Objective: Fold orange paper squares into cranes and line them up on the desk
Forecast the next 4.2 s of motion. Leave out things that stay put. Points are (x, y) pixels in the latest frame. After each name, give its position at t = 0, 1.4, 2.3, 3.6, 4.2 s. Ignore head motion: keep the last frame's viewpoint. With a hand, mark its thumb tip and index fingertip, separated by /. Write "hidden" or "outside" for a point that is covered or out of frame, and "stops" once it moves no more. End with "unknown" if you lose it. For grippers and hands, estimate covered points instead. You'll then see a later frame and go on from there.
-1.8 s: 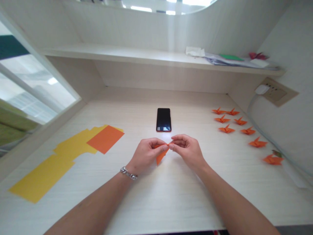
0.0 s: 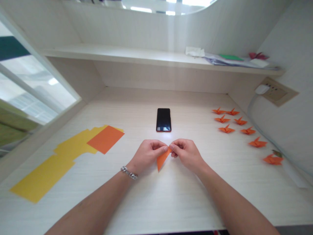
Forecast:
folded orange paper: (163, 157) (164, 155) (165, 152) (163, 148) (170, 155)
left hand: (169, 148)/(170, 152) (168, 147)/(166, 152) (166, 145)/(166, 149) (164, 141)/(164, 144) (162, 151)/(167, 153)
right hand: (170, 146)/(169, 151) (171, 146)/(170, 149) (170, 149)/(169, 151) (173, 143)/(172, 145) (177, 146)/(177, 149)

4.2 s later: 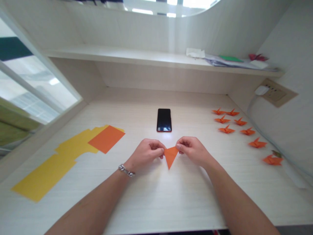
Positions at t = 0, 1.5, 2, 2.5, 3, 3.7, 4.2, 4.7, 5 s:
folded orange paper: (170, 155) (169, 145) (169, 145) (170, 142) (171, 144) (172, 146) (172, 149) stops
left hand: (163, 151)/(167, 153) (172, 153)/(167, 147) (171, 152)/(166, 148) (171, 151)/(168, 149) (171, 152)/(171, 150) (168, 142)/(170, 141) (169, 146)/(171, 142) (169, 148)/(171, 143) (169, 148)/(169, 146)
right hand: (177, 146)/(177, 149) (171, 144)/(171, 140) (170, 147)/(168, 144) (173, 146)/(169, 144) (173, 148)/(168, 145) (175, 146)/(169, 144) (175, 148)/(169, 143) (171, 149)/(170, 145) (171, 150)/(169, 145)

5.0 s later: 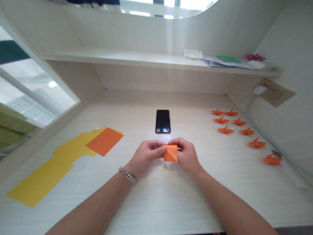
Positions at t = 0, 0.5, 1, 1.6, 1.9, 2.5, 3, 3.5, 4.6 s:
folded orange paper: (171, 153) (169, 150) (170, 148) (170, 148) (167, 144) (166, 147) (167, 148) (167, 149) (168, 153)
left hand: (168, 149)/(168, 148) (164, 143)/(166, 146) (163, 141)/(163, 140) (166, 145)/(166, 144) (165, 142)/(163, 141) (169, 147)/(169, 145) (168, 146)/(170, 143) (167, 145)/(169, 142) (167, 147)/(169, 148)
right hand: (170, 151)/(168, 147) (169, 147)/(169, 143) (170, 148)/(169, 143) (170, 145)/(170, 140) (168, 146)/(172, 137) (171, 144)/(169, 142) (171, 144)/(168, 139) (170, 144)/(166, 140) (169, 145)/(167, 145)

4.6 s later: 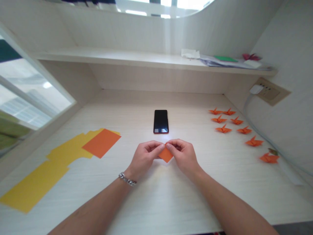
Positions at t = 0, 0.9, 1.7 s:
right hand: (167, 146)/(165, 146) (167, 147)/(163, 147) (172, 141)/(170, 142)

